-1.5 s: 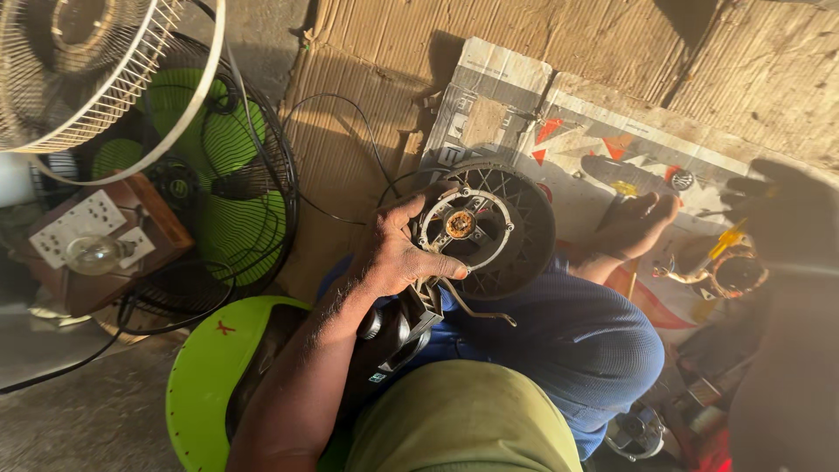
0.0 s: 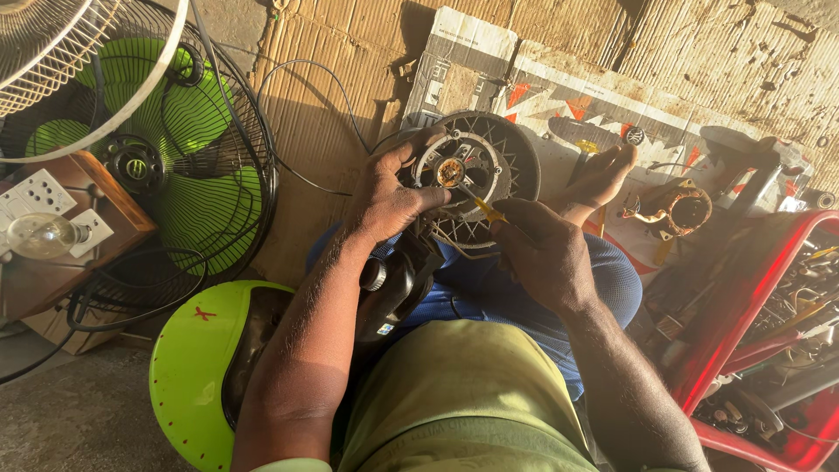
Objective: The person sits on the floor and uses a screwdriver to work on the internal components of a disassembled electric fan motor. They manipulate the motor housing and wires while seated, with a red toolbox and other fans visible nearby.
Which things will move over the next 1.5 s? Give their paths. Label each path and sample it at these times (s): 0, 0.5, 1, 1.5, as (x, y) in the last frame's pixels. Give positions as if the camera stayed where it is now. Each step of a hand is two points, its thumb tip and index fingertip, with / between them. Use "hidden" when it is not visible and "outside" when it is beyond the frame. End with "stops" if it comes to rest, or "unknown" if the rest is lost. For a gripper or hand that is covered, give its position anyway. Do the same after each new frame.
left hand: (447, 201)/(439, 140) (442, 202)/(441, 135) (455, 192)/(423, 145) (454, 164)/(429, 132)

